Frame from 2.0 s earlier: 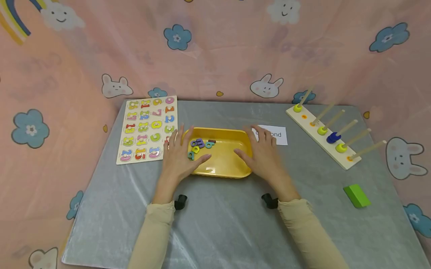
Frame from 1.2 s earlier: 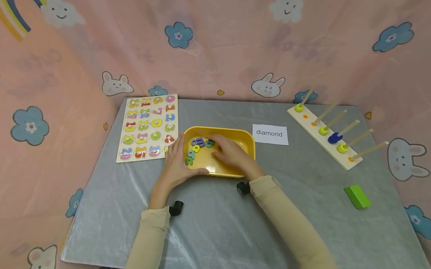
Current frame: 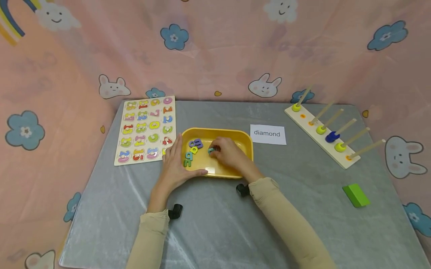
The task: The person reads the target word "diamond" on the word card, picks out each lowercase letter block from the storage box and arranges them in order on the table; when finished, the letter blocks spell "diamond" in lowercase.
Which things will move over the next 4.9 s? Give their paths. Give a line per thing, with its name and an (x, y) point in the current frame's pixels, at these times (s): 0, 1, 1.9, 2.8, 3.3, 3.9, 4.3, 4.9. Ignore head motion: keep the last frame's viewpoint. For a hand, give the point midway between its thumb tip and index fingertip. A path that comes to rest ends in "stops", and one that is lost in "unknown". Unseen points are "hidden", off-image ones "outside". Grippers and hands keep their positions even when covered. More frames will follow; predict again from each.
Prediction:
teal letter d block: (211, 150) (256, 139) (260, 165) stops
brown letter i block: (216, 142) (216, 142) (216, 142) (216, 142) (216, 142) (221, 148) (222, 145) (247, 138)
right hand: (215, 152) (261, 139) (267, 161) (258, 146) (226, 148) (224, 151) (225, 147) (248, 141)

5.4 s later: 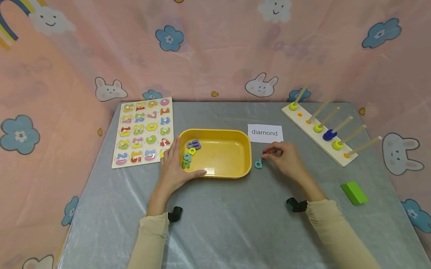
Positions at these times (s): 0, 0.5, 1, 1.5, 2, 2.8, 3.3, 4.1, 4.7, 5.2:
yellow letter a block: (192, 151) (192, 151) (192, 151) (192, 151) (192, 151) (191, 152) (202, 160) (213, 152) (252, 147) (272, 158)
right hand: (268, 153) (270, 162) (270, 161) (258, 147) (221, 152) (199, 158) (209, 165) (216, 153) (259, 145) (279, 154)

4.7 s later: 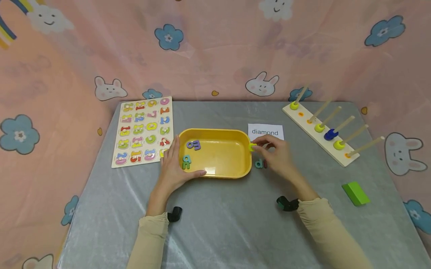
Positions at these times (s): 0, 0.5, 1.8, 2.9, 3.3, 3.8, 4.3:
yellow letter a block: (252, 147) (273, 158) (272, 164) stops
purple letter m block: (196, 145) (196, 145) (196, 145) (196, 145) (197, 145) (211, 152) (223, 154)
right hand: (259, 145) (280, 154) (277, 153) (208, 158) (203, 155) (219, 158) (227, 158)

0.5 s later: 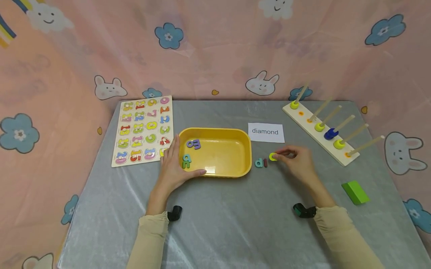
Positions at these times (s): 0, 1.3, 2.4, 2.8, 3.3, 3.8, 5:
purple letter m block: (196, 143) (196, 143) (196, 143) (197, 144) (211, 152) (223, 153) (273, 146)
right hand: (280, 153) (277, 152) (208, 157) (203, 154) (219, 157) (227, 157) (276, 143)

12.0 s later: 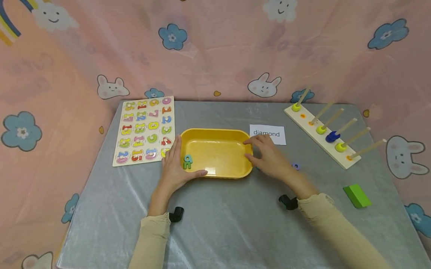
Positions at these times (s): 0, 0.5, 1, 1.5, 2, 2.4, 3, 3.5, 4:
green letter n block: (187, 166) (187, 166) (187, 166) (193, 164) (210, 158) (239, 150) (302, 154) (305, 166) (304, 168)
right hand: (251, 150) (215, 160) (196, 166) (201, 169) (215, 158) (244, 152) (304, 154) (308, 166) (300, 154)

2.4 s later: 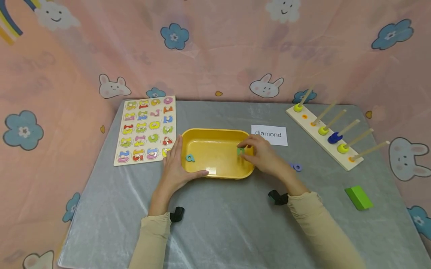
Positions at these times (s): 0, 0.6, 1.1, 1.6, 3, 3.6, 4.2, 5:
green letter n block: (240, 151) (304, 155) (307, 167) stops
teal letter d block: (190, 158) (190, 158) (190, 158) (190, 158) (190, 159) (190, 168) (196, 165) (223, 149)
right hand: (246, 152) (306, 155) (310, 167) (302, 155) (198, 161) (202, 164) (201, 166) (223, 150)

